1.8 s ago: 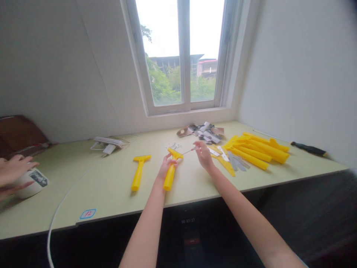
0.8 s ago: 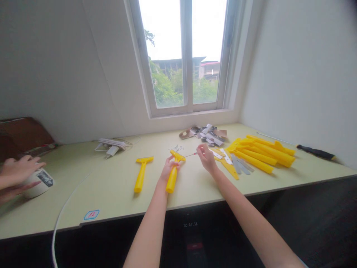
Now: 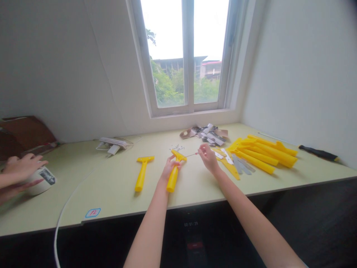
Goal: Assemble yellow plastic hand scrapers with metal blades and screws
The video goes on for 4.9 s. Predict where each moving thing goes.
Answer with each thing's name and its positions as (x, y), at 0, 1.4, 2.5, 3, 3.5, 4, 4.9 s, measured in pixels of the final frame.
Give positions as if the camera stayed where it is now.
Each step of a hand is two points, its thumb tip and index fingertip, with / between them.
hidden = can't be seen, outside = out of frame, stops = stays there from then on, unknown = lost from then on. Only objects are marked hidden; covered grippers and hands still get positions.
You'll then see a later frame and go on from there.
yellow plastic scraper: (174, 174) (174, 174) (175, 175) (175, 175) (175, 175) (175, 175) (144, 174)
left hand: (179, 164)/(176, 154) (179, 163)/(175, 154) (180, 164)/(176, 155) (180, 164)/(177, 154) (180, 164)/(177, 154) (180, 164)/(177, 154) (153, 157)/(154, 152)
right hand: (200, 151)/(200, 150) (199, 152)/(199, 150) (199, 151)/(199, 153) (198, 152)/(199, 152) (198, 151)/(199, 152) (197, 152)/(199, 153) (203, 158)/(198, 157)

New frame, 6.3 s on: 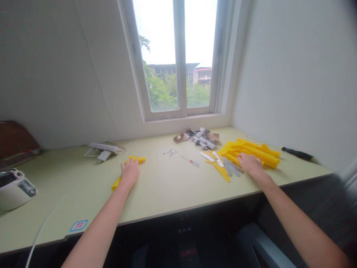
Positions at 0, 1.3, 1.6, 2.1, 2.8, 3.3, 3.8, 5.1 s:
yellow plastic scraper handle: (241, 162) (169, 178) (171, 179) (174, 180) (179, 181) (180, 186) (179, 189) (180, 189)
metal scraper blade: (208, 157) (208, 157) (208, 157) (208, 157) (196, 150) (173, 154) (176, 155) (186, 158)
left hand: (136, 166)/(138, 161) (156, 164)/(159, 164) (159, 163)/(163, 163) (165, 162)/(167, 161) (174, 160)/(176, 162) (178, 161)/(179, 162) (178, 163)/(179, 163) (179, 163)/(180, 165)
right hand: (239, 157)/(239, 159) (174, 156)/(173, 158) (174, 155)/(172, 154) (188, 153)/(185, 153) (200, 151)/(200, 153) (183, 156)/(182, 156) (184, 156)/(183, 157) (188, 154)/(187, 153)

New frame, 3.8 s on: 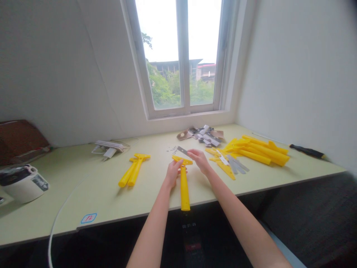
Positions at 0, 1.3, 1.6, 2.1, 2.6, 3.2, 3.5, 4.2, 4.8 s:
yellow plastic scraper handle: (184, 185) (185, 185) (185, 186) (185, 187) (183, 189) (178, 190) stops
metal scraper blade: (184, 151) (192, 153) (191, 154) (185, 159) (182, 160) (180, 161) stops
right hand: (188, 153)/(187, 154) (192, 151)/(191, 151) (191, 153)/(189, 152) (185, 160)/(183, 158) (183, 161)/(181, 159) (182, 161)/(182, 165) (184, 163)/(185, 167) (184, 162)/(185, 166) (203, 159)/(202, 159)

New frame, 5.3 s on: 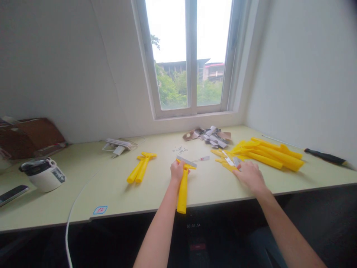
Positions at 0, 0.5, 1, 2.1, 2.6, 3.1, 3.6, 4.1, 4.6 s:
yellow plastic scraper handle: (183, 188) (183, 189) (183, 189) (182, 189) (183, 189) (185, 189) (189, 192) stops
flat yellow cover plate: (225, 164) (212, 154) (206, 147) (188, 161) (187, 161) (187, 162) (186, 165) stops
left hand: (184, 161)/(184, 162) (186, 162)/(186, 163) (187, 162)/(186, 164) (185, 162)/(186, 163) (184, 162)/(185, 162) (178, 159)/(182, 161) (176, 164)/(180, 164) stops

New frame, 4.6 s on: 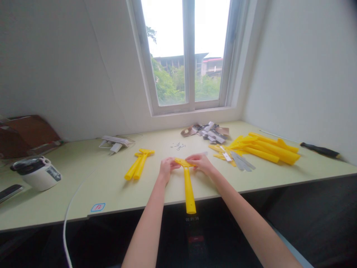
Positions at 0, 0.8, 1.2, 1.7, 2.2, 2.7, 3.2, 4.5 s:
yellow plastic scraper handle: (189, 188) (187, 183) (184, 184) stops
flat yellow cover plate: (184, 162) (185, 159) (184, 159) (182, 158) (177, 157) (177, 156) (182, 158) (184, 158)
left hand: (176, 160)/(177, 159) (187, 158)/(186, 157) (184, 159)/(186, 161) (181, 158)/(183, 159) (176, 157)/(178, 157) (176, 157)/(177, 158) (181, 157)/(182, 157) (183, 158)/(184, 158)
right hand: (188, 161)/(186, 160) (189, 158)/(189, 154) (187, 158)/(188, 156) (193, 155)/(190, 158) (188, 151)/(185, 150) (182, 153)/(181, 153) (187, 146)/(187, 147) (186, 148)/(183, 148)

